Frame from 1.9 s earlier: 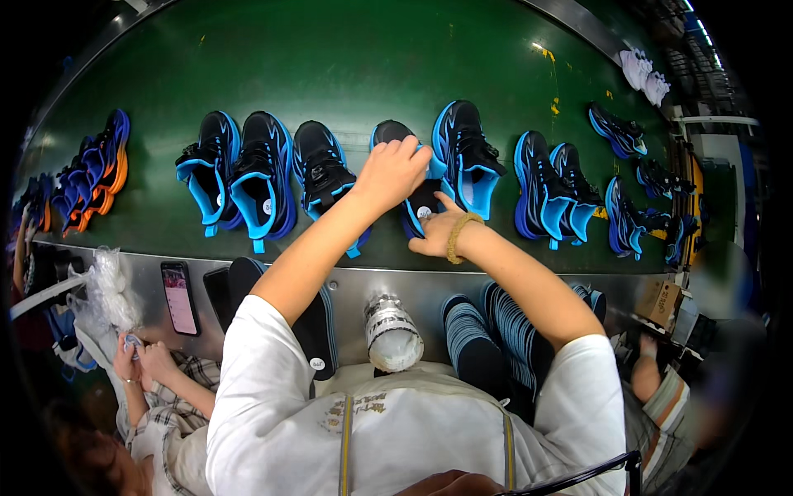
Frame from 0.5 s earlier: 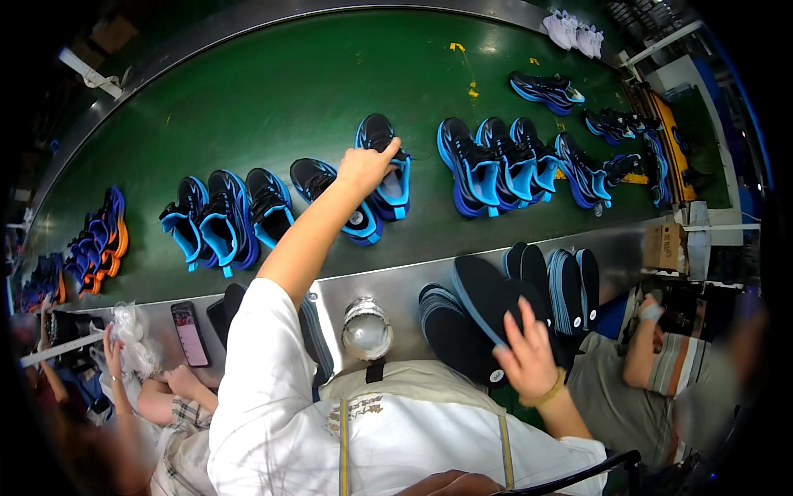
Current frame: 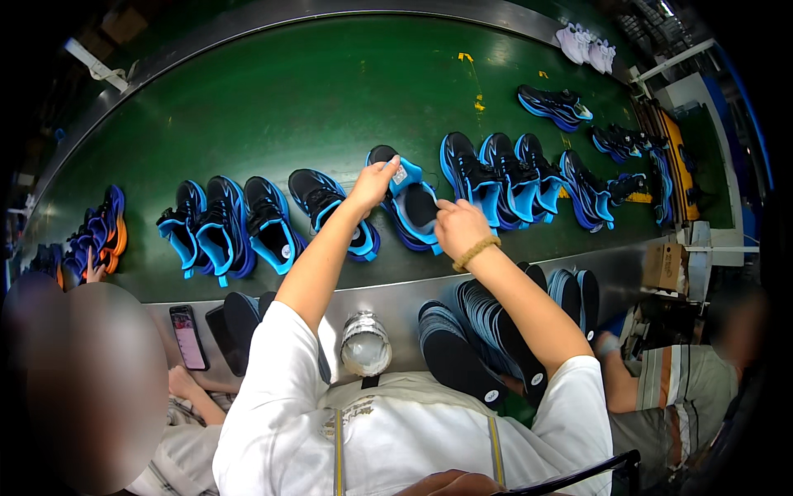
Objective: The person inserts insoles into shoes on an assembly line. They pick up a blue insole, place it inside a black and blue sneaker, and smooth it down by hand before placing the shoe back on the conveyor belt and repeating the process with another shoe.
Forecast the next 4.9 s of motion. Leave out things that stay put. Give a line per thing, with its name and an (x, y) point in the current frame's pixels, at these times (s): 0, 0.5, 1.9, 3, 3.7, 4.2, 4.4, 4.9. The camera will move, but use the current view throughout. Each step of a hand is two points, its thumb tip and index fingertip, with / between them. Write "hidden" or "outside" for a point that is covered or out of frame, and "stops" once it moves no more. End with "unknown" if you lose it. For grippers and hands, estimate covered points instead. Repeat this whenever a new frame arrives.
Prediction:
black and blue sneaker: (468, 177) (468, 177) (468, 177) (468, 177) (467, 194) (462, 196) stops
black and blue insole: hidden hidden hidden (556, 333) (524, 222) (492, 202) (485, 199) (487, 197)
left hand: (398, 161)/(398, 178) (403, 162)/(396, 174) (414, 190)/(405, 174) (362, 161)/(370, 169) (482, 167)/(460, 168) (477, 169)/(461, 176) stops
right hand: (438, 227)/(440, 224) (418, 225)/(427, 215) (427, 249)/(437, 239) (538, 361)/(553, 328) (500, 213)/(502, 215) (479, 229)/(487, 221) (484, 224)/(485, 223) (476, 213)/(479, 216)

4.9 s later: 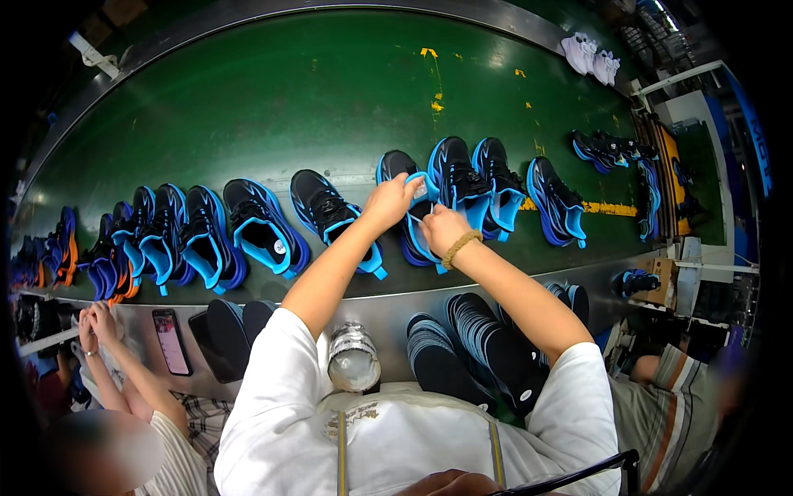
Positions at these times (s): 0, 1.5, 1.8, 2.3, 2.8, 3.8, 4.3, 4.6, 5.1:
black and blue sneaker: (457, 184) (457, 184) (457, 184) (457, 184) (457, 184) (456, 196) (460, 217) stops
black and blue insole: (420, 217) hidden (419, 227) (419, 237) (419, 237) hidden hidden hidden hidden
black and blue insole: hidden hidden hidden hidden hidden (581, 265) (483, 224) (484, 228) (473, 225)
left hand: (418, 179)/(405, 187) (426, 179)/(409, 165) (425, 193)/(421, 183) (408, 224)/(399, 220) (388, 184)/(381, 187) (481, 177)/(462, 171) (469, 192)/(454, 203) (478, 198)/(454, 196) (474, 201)/(458, 205)
right hand: (423, 227)/(428, 230) (432, 237)/(436, 232) (420, 255)/(430, 240) (447, 289)/(439, 274) (464, 327)/(462, 303) (572, 300)/(573, 286) (482, 237)/(482, 236) (480, 247)/(484, 235) (465, 234)/(466, 234)

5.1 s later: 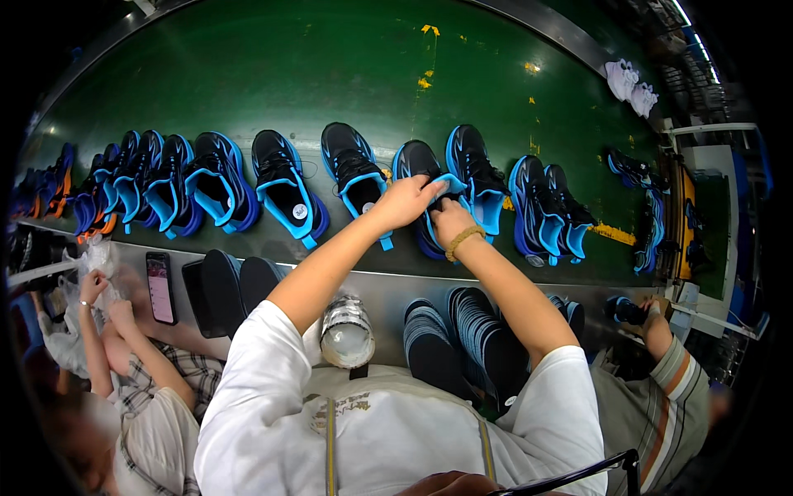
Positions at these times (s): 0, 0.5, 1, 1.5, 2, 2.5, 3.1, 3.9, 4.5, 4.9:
black and blue sneaker: (476, 176) (476, 176) (476, 176) (476, 176) (476, 176) (474, 183) (481, 207) stops
black and blue insole: hidden hidden hidden hidden (546, 319) (541, 333) (493, 212) (488, 215) (492, 222) (495, 226)
left hand: (440, 184)/(425, 187) (440, 180)/(423, 178) (437, 194)/(434, 177) (413, 202)/(412, 197) (404, 162)/(409, 170) (495, 194)/(487, 168) (499, 182)/(475, 186) (504, 184)/(481, 189) (504, 194)/(485, 196) (505, 192)/(488, 192)
right hand: (432, 220)/(434, 220) (437, 230)/(434, 216) (432, 249)/(440, 233) (445, 277)/(442, 262) (521, 370)/(532, 346) (534, 375)/(546, 355) (495, 229)/(496, 229) (488, 225)/(488, 223) (482, 231)/(479, 220) (489, 236)/(482, 221)

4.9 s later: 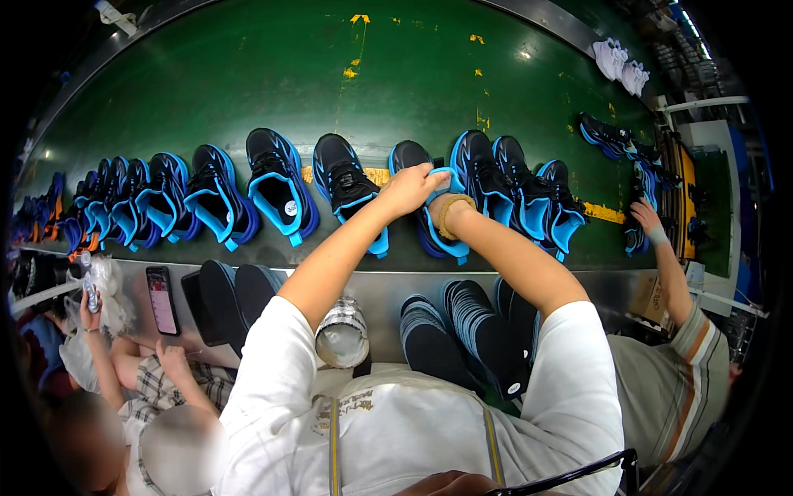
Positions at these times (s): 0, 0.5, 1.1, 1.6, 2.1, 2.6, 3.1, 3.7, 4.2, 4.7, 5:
black and blue sneaker: (424, 198) (423, 197) (416, 200) (417, 196) (413, 196) (429, 206) (420, 196) (406, 171) stops
black and blue sneaker: (482, 181) (482, 181) (482, 181) (482, 181) (482, 181) (482, 181) (482, 181) (480, 184) (476, 185) (435, 177) (431, 170)
black and blue insole: hidden hidden hidden hidden (514, 335) (514, 335) (522, 335) (564, 315) (565, 317) (579, 313) (569, 263)
left hand: (443, 174)/(429, 178) (438, 189)/(438, 169) (407, 197)/(407, 183) (413, 175)/(405, 156) (401, 157)/(399, 149) (428, 208)/(422, 211) (412, 165)/(411, 155) (504, 168)/(493, 150) (490, 175)/(490, 167) (453, 178)/(458, 155) (537, 205)/(528, 172)
right hand: (439, 226)/(433, 211) (430, 251)/(442, 239) (442, 271)/(441, 260) (490, 302)/(491, 279) (516, 372)/(529, 347) (521, 365)/(533, 342) (523, 368)/(543, 338) (568, 341)/(571, 323) (574, 337)/(574, 320) (586, 321)/(580, 320) (575, 262)/(571, 268)

